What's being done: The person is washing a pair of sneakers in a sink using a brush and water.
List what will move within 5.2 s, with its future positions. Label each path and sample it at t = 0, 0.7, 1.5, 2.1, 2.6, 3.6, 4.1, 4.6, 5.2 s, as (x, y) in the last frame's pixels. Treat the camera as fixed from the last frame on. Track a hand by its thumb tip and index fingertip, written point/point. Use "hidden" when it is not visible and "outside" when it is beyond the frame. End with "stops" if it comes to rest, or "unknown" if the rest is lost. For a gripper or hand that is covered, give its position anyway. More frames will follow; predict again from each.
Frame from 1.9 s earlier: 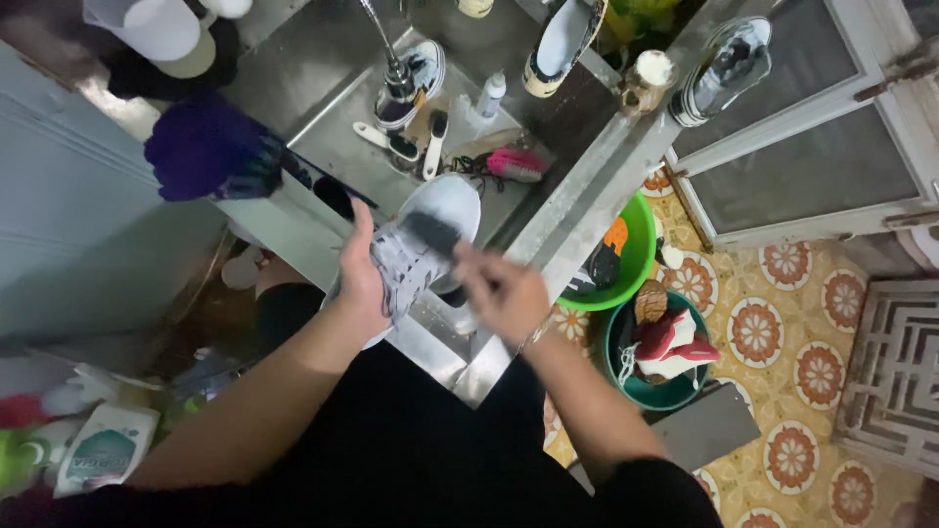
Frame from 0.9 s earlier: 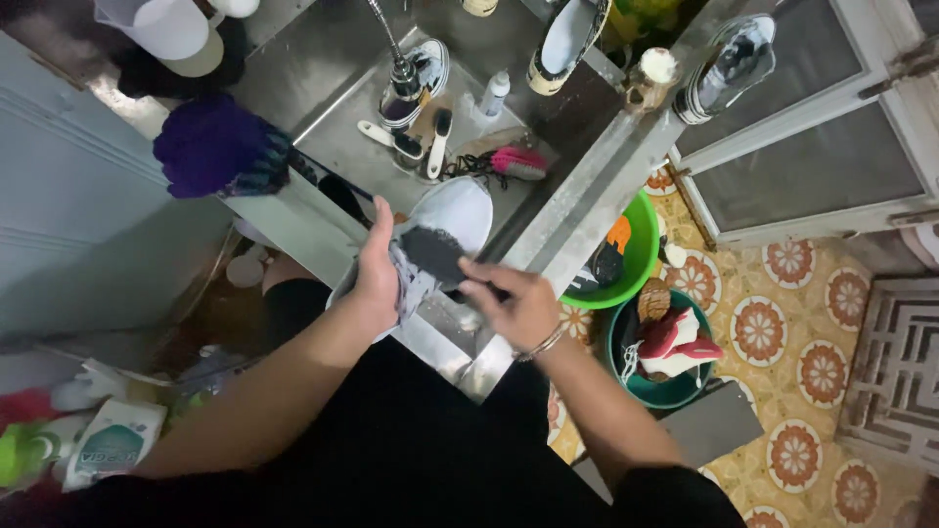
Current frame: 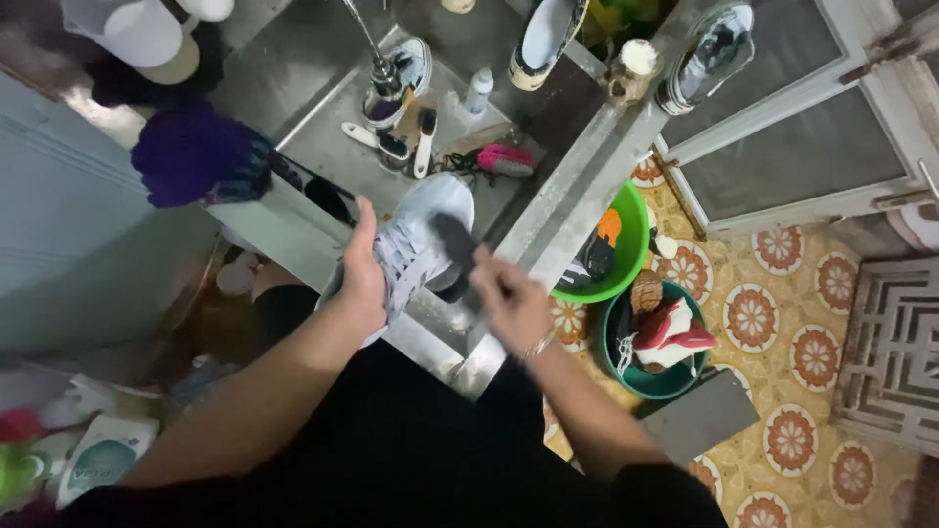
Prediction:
light gray sneaker with white sole: (412, 246) (406, 239) (405, 243) (410, 254) (412, 235) (389, 242) (396, 288) (406, 280) (401, 274)
black scrub brush: (461, 249) (433, 268) (473, 216) (467, 226) (410, 279) (655, 92) (663, 65) (494, 271) (447, 280)
left hand: (360, 200)/(424, 212) (348, 200)/(424, 207) (335, 201)/(407, 202) (315, 209)/(412, 198) (302, 211)/(395, 204) (437, 277)/(435, 242) (462, 343)/(455, 310) (473, 347)/(472, 295) (467, 360)/(466, 307)
right hand: (484, 270)/(489, 254) (464, 277)/(468, 260) (471, 263)/(474, 245) (465, 263)/(468, 247) (447, 287)/(445, 269) (659, 121)/(672, 102) (677, 75)/(697, 66) (509, 290)/(515, 276) (462, 299)/(463, 282)

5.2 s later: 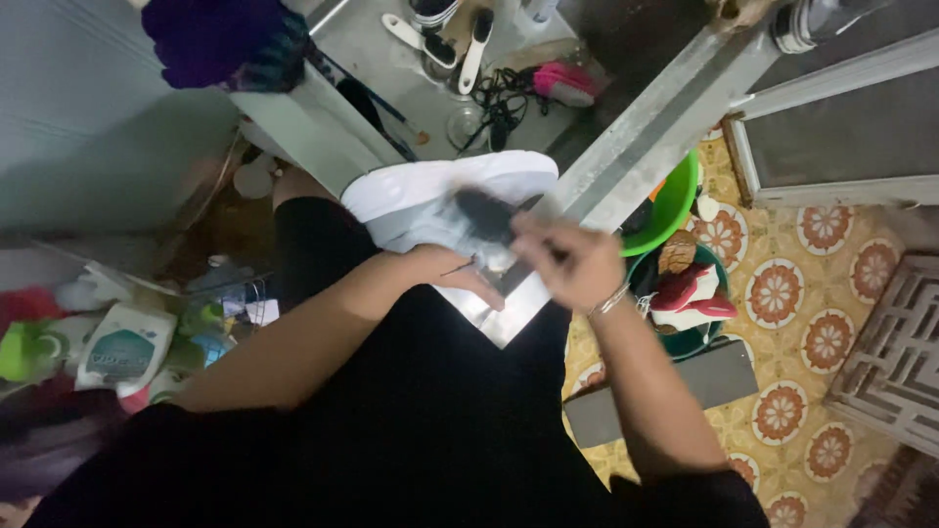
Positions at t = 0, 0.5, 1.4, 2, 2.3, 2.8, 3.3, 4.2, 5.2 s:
light gray sneaker with white sole: (437, 205) (450, 193) (445, 210) (431, 212) (435, 208) (490, 179) (475, 166) (510, 191) (491, 183)
black scrub brush: (496, 221) (449, 218) (570, 198) (580, 185) (589, 173) (519, 208) (458, 218) (501, 197) (468, 248)
left hand: (497, 309)/(500, 252) (495, 306)/(508, 268) (501, 310)/(502, 243) (497, 312)/(500, 243) (481, 284)/(490, 239) (379, 136)/(492, 132) (360, 85)/(484, 106) (406, 105)/(533, 146) (383, 91)/(506, 128)
right hand: (509, 245)/(513, 227) (493, 239)/(495, 217) (558, 231)/(565, 218) (561, 226)/(567, 219) (566, 216)/(574, 205) (537, 235)/(547, 221) (509, 239)/(514, 224) (530, 233)/(538, 215) (520, 253)/(526, 237)

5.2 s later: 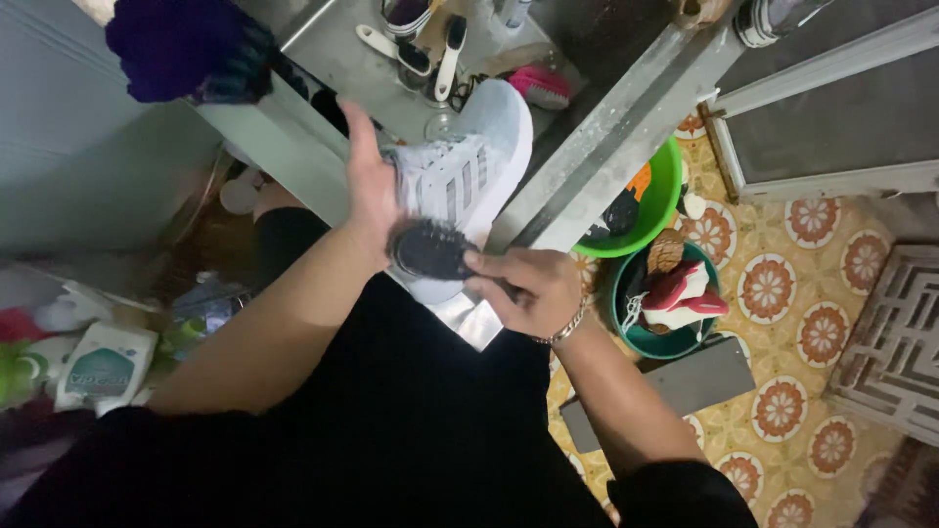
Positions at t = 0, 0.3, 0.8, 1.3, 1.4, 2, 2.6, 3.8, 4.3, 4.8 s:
light gray sneaker with white sole: (458, 188) (455, 189) (449, 223) (376, 181) (381, 184) (391, 175) (450, 195) (449, 201) (447, 187) (463, 186)
black scrub brush: (443, 254) (445, 241) (539, 176) (524, 142) (500, 157) (470, 189) (510, 214) (536, 225) (496, 255) (543, 214)
left hand: (341, 106)/(469, 133) (334, 115)/(470, 140) (345, 146)/(469, 175) (320, 188)/(359, 172) (354, 218)/(372, 186) (406, 272)/(381, 240) (484, 253)/(468, 215) (475, 254)/(482, 213) (476, 261)/(474, 241) (480, 232)/(474, 231)
right hand: (495, 255)/(500, 238) (499, 245)/(503, 229) (527, 226)/(533, 211) (533, 185)/(542, 145) (527, 194)/(521, 148) (495, 200)/(488, 174) (516, 252)/(528, 232) (541, 260)/(543, 249) (523, 282)/(528, 273) (556, 248)/(560, 241)

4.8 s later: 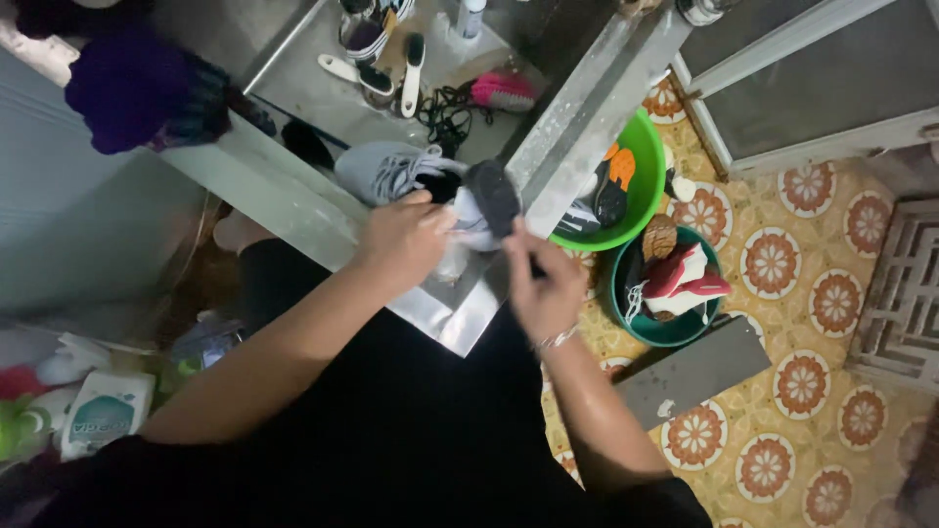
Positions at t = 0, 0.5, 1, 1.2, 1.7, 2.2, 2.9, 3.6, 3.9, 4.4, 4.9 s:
light gray sneaker with white sole: (418, 186) (487, 186) (474, 164) (475, 189) (473, 169) (366, 162) (380, 114) (341, 115) (340, 131) (363, 137) (405, 119)
black scrub brush: (499, 205) (543, 165) (467, 188) (516, 158) (460, 209) (496, 132) (459, 108) outside outside outside (471, 206)
left hand: (441, 231)/(436, 230) (490, 217)/(483, 165) (460, 214)/(453, 133) (458, 214)/(450, 128) (436, 217)/(435, 113) (399, 231)/(453, 220) (369, 191)/(401, 185) (357, 214)/(343, 167) (324, 180)/(370, 168) (357, 199)/(380, 184) (374, 154)/(407, 151)
right hand: (515, 239)/(520, 230) (556, 205)/(566, 197) (509, 214)/(511, 204) (534, 203)/(533, 198) (498, 233)/(500, 235) (508, 198)/(488, 186) (444, 199)/(450, 158) outside outside (762, 10)/(746, 8) (527, 242)/(515, 215)

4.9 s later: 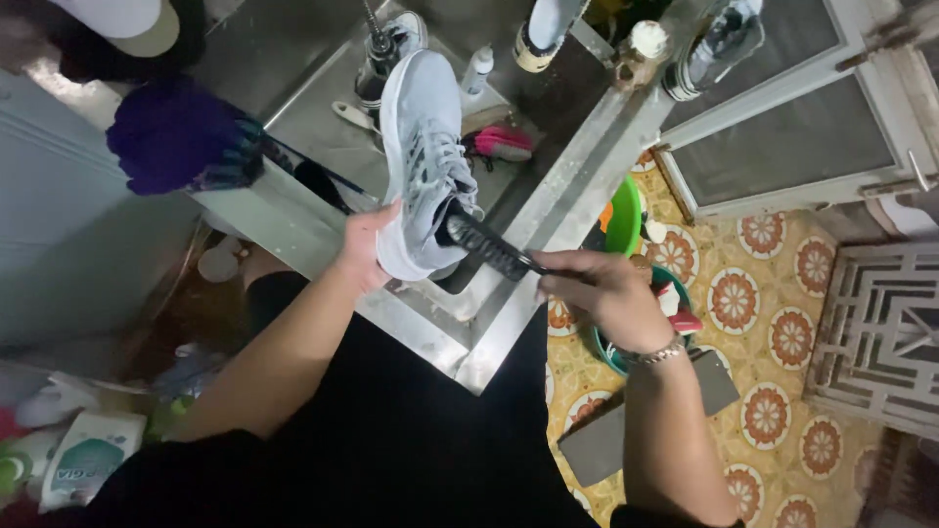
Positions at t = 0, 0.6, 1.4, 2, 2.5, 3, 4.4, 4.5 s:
light gray sneaker with white sole: (425, 169) (426, 157) (459, 174) (494, 202) (487, 209) (487, 211) (498, 207) (502, 207)
black scrub brush: (494, 249) (464, 241) (485, 245) (517, 267) (505, 271) (527, 262) (498, 280) (507, 274)
left hand: (396, 199)/(425, 197) (388, 205)/(421, 203) (423, 210)/(449, 214) (461, 229)/(485, 232) (462, 225)/(485, 232) (457, 225)/(482, 218) (475, 225)/(493, 194) (476, 223)/(492, 194)
right hand: (547, 282)/(534, 258) (476, 261)/(476, 253) (502, 245)/(502, 236) (530, 295)/(526, 281) (530, 290)/(528, 277) (536, 295)/(529, 286) (513, 282)/(502, 288) (523, 259)/(506, 265)

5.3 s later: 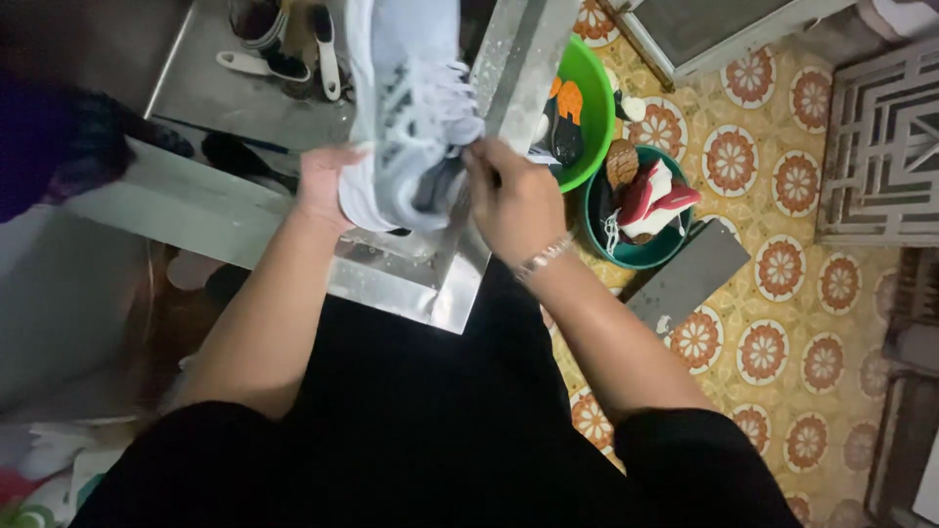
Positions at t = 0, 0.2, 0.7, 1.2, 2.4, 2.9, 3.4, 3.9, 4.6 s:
light gray sneaker with white sole: (408, 110) (373, 106) (397, 118) (420, 125) (425, 123) (413, 114) (409, 114) (386, 87) (386, 96)
black scrub brush: (458, 169) (418, 194) (446, 181) (458, 208) (458, 194) (439, 197) (443, 195) (423, 178) (426, 168)
left hand: (351, 146)/(394, 132) (342, 144)/(387, 124) (355, 156)/(398, 144) (389, 150)/(419, 151) (390, 147)/(422, 149) (372, 143)/(405, 142) (368, 144)/(411, 140) (362, 126)/(409, 124) (344, 120)/(391, 115)
right hand: (461, 183)/(462, 175) (443, 202)/(443, 195) (455, 211)/(452, 195) (471, 216)/(473, 215) (467, 187)/(472, 183) (457, 175)/(457, 178) (453, 188)/(453, 193) (450, 181)/(448, 187) (439, 185)/(435, 184)

